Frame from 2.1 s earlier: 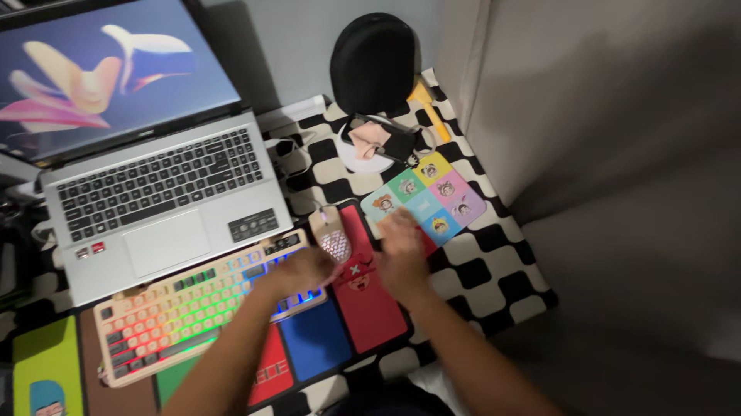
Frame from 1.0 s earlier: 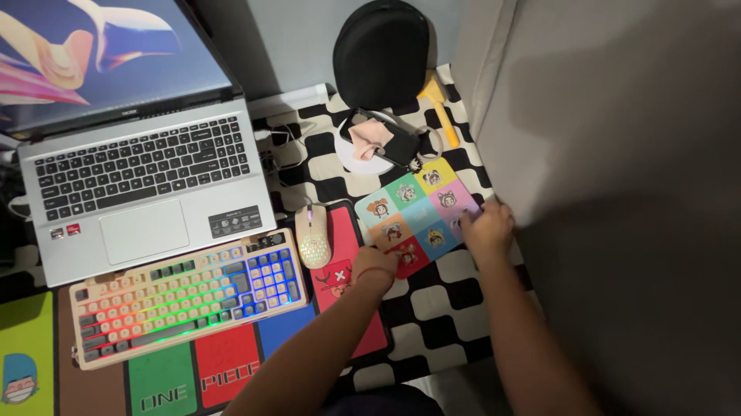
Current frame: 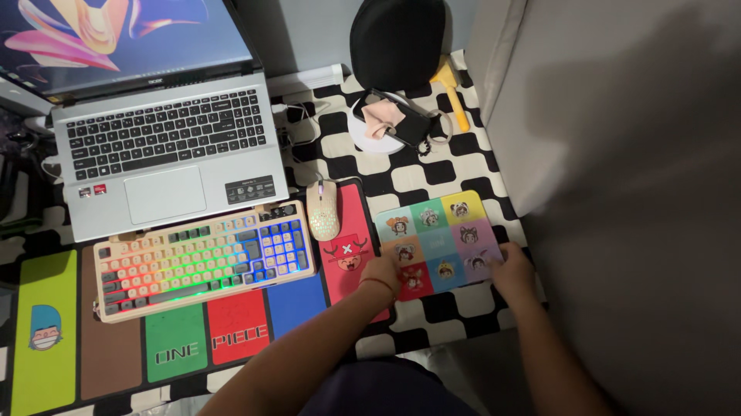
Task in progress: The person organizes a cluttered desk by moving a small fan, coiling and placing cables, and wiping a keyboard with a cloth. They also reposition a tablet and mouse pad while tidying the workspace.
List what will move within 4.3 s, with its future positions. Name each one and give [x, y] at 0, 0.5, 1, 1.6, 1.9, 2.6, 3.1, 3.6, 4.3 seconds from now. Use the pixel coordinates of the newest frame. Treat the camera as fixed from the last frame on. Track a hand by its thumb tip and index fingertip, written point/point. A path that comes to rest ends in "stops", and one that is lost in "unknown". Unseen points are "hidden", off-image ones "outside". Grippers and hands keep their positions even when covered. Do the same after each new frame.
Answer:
beige light-up mouse: [323, 209] [326, 189] [394, 247] [421, 243] [405, 242] [414, 247] stops
pink cleaning cloth: [382, 117] [382, 117] [382, 117] [382, 117] [382, 117] [390, 107] [363, 192] [361, 219] [361, 219]
black phone case: [411, 125] [411, 125] [411, 125] [411, 125] [411, 125] [411, 125] [411, 125] [411, 125] [383, 114]
black beaded coil: [424, 147] [424, 147] [424, 147] [424, 147] [424, 147] [424, 147] [427, 148] [431, 132] [430, 120]
left hand: [398, 278]/[393, 273] [334, 204]/[320, 181] [412, 228]/[366, 219] [395, 241]/[392, 222] [392, 240]/[388, 221] [379, 138]/[370, 110] [365, 182]/[357, 182] [370, 180]/[360, 176] [377, 140]/[368, 154]
right hand: [488, 258]/[499, 248] [466, 249]/[478, 230] [380, 266]/[407, 218] [407, 261]/[436, 227] [392, 255]/[419, 231] [423, 159]/[432, 149] [427, 142]/[432, 142] [423, 145]/[431, 139] [426, 132]/[434, 128]

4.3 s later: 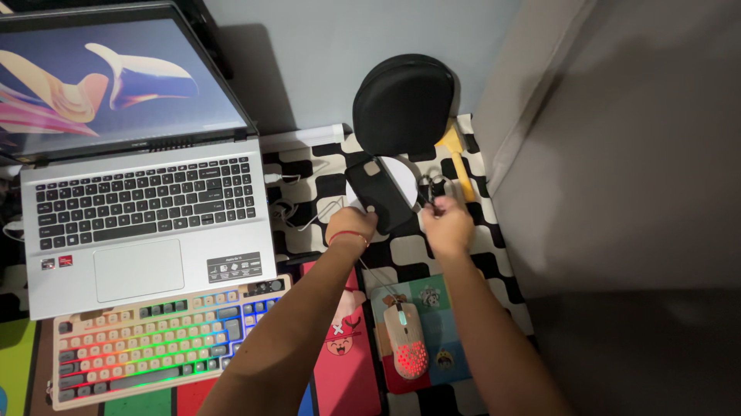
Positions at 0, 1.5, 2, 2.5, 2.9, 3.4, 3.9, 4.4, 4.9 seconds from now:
black phone case: [379, 194] [380, 193] [380, 194] [381, 197] [377, 198] [383, 196] [449, 207] [441, 193] [441, 193]
beige coiled cable loop: [438, 187] [383, 185] [381, 188] [377, 193] [377, 193] [381, 191] [447, 200] [439, 193] [439, 193]
black beaded coil: [430, 196] [379, 193] [379, 193] [379, 193] [379, 193] [381, 193] [446, 202] [443, 199] [439, 195]
white round disc device: [395, 181] [395, 181] [395, 181] [395, 181] [395, 181] [395, 181] [381, 186] [376, 187] [378, 192]
left hand: [373, 211]/[363, 224] [362, 205]/[356, 206] [381, 217]/[375, 194] [357, 205]/[355, 195] [359, 206]/[351, 193] [357, 213]/[348, 199] [362, 207]/[350, 207] [355, 207]/[350, 209] [351, 207]/[347, 207]
right hand: [424, 206]/[434, 201] [445, 223]/[440, 219] [437, 229]/[439, 228] [430, 205]/[433, 204] [395, 188]/[406, 185] [408, 199]/[412, 196] [473, 209]/[476, 209] [439, 195]/[447, 184] [387, 242]/[389, 243]

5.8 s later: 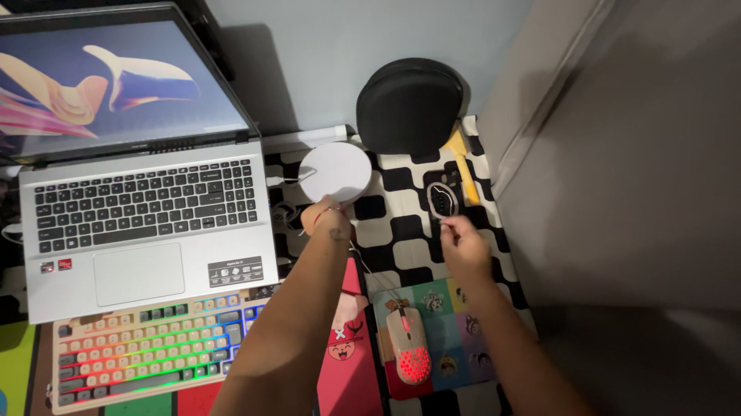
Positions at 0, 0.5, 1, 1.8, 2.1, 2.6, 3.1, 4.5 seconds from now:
pink cleaning cloth: [350, 310] [350, 310] [350, 310] [350, 310] [350, 310] [350, 310] [357, 309] [452, 290]
black phone case: [443, 201] [447, 200] [414, 188] [420, 167] stops
beige coiled cable loop: [442, 201] [444, 203] [417, 193] [417, 168] stops
black beaded coil: [442, 203] [444, 206] [420, 195] [425, 174] [425, 174] [425, 174] [425, 174] hidden
left hand: [330, 199]/[335, 201] [339, 194]/[341, 196] [377, 209]/[383, 207] [384, 247]/[393, 233] [388, 242]/[396, 226] [352, 285]/[361, 262] [341, 307]/[344, 302] [339, 361]/[341, 300]
right hand: [441, 228]/[445, 223] [428, 228]/[458, 210] [433, 216]/[432, 184] [466, 186]/[471, 172] [471, 187]/[471, 174] [431, 229]/[430, 214] [367, 293]/[366, 280] [448, 299]/[445, 283]

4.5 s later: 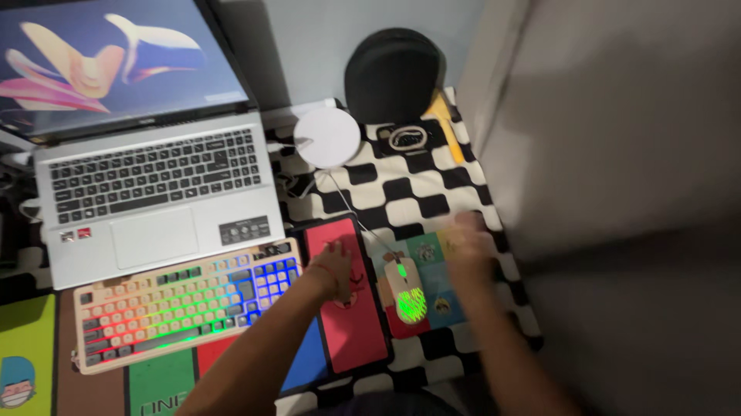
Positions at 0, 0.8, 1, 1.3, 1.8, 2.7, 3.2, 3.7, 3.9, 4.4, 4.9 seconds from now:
pink cleaning cloth: [446, 230] [479, 291] [461, 263] [319, 279] [306, 260] [118, 313] [170, 298] [95, 320] [50, 341] [184, 301] [28, 353]
rainbow backlit keyboard: [189, 305] [189, 305] [189, 305] [196, 299] [224, 295] [200, 314] [189, 323] [201, 314] [205, 312] [200, 317] [208, 312]
left hand: [348, 303]/[345, 253] [326, 305]/[332, 287] [219, 324]/[221, 305] [92, 372]/[72, 355] [118, 347]/[108, 329] [70, 379]/[71, 304] [56, 386]/[64, 306] [90, 371]/[61, 307] [96, 366]/[68, 307] [86, 375]/[74, 307] [102, 364]/[97, 306]
right hand: [443, 240]/[438, 227] [488, 282]/[483, 263] [470, 266]/[468, 251] [336, 273]/[341, 265] [314, 258]/[319, 257] [148, 329]/[129, 314] [207, 312]/[175, 294] [128, 335]/[109, 320] [93, 348]/[69, 331] [214, 302]/[202, 292] [82, 354]/[62, 339]

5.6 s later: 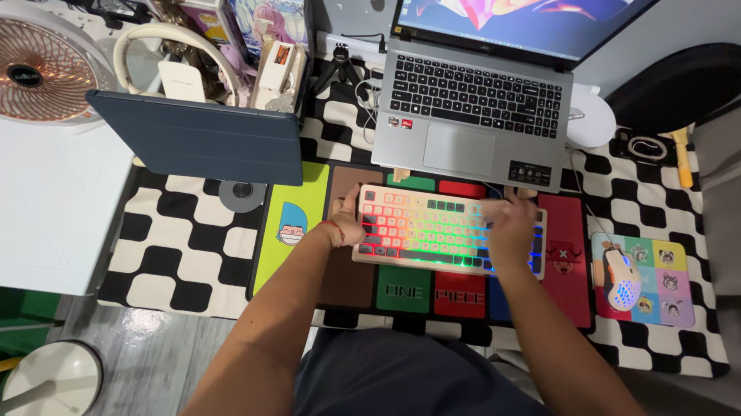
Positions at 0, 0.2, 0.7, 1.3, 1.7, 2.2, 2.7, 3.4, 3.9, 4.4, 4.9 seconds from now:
pink cleaning cloth: [490, 210] [464, 200] [372, 187] [477, 214] [440, 190] [514, 220] [468, 208] [490, 213] [541, 232] [517, 199] [532, 214]
rainbow backlit keyboard: [450, 232] [449, 234] [451, 232] [446, 235] [449, 234] [448, 236] [442, 233] stops
left hand: [358, 239]/[354, 183] [359, 239]/[352, 183] [360, 234]/[349, 182] [357, 239]/[347, 185] [368, 236]/[346, 185] [364, 216]/[333, 195] stops
right hand: [494, 210]/[500, 201] [458, 206]/[453, 204] [380, 212]/[367, 193] [493, 220]/[491, 210] [454, 217]/[435, 194] [537, 237]/[526, 218] [479, 235]/[468, 218] [496, 239]/[489, 222] [570, 235]/[561, 229] [507, 219]/[506, 204] [536, 251]/[537, 227]

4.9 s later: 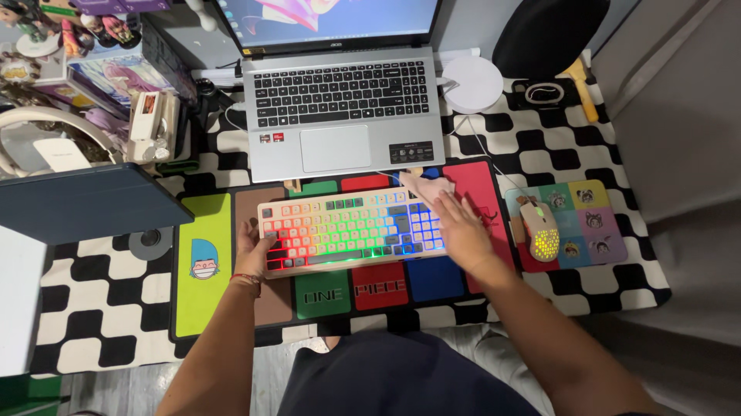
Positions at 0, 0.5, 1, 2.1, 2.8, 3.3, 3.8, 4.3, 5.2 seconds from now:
pink cleaning cloth: [426, 188] [362, 210] [358, 216] [346, 222] [305, 210] [256, 220] [342, 223] [326, 226] [315, 239]
left hand: [271, 237]/[243, 224] [272, 238]/[243, 224] [271, 239]/[246, 223] [269, 244]/[248, 229] [261, 238]/[247, 225] [252, 235]/[247, 225] stops
right hand: [439, 223]/[434, 199] [380, 244]/[370, 220] [371, 244]/[360, 227] [365, 239]/[353, 227] [310, 234]/[302, 228] [270, 249]/[261, 240] [365, 235]/[354, 227] [355, 244]/[342, 233] [344, 252]/[331, 243]

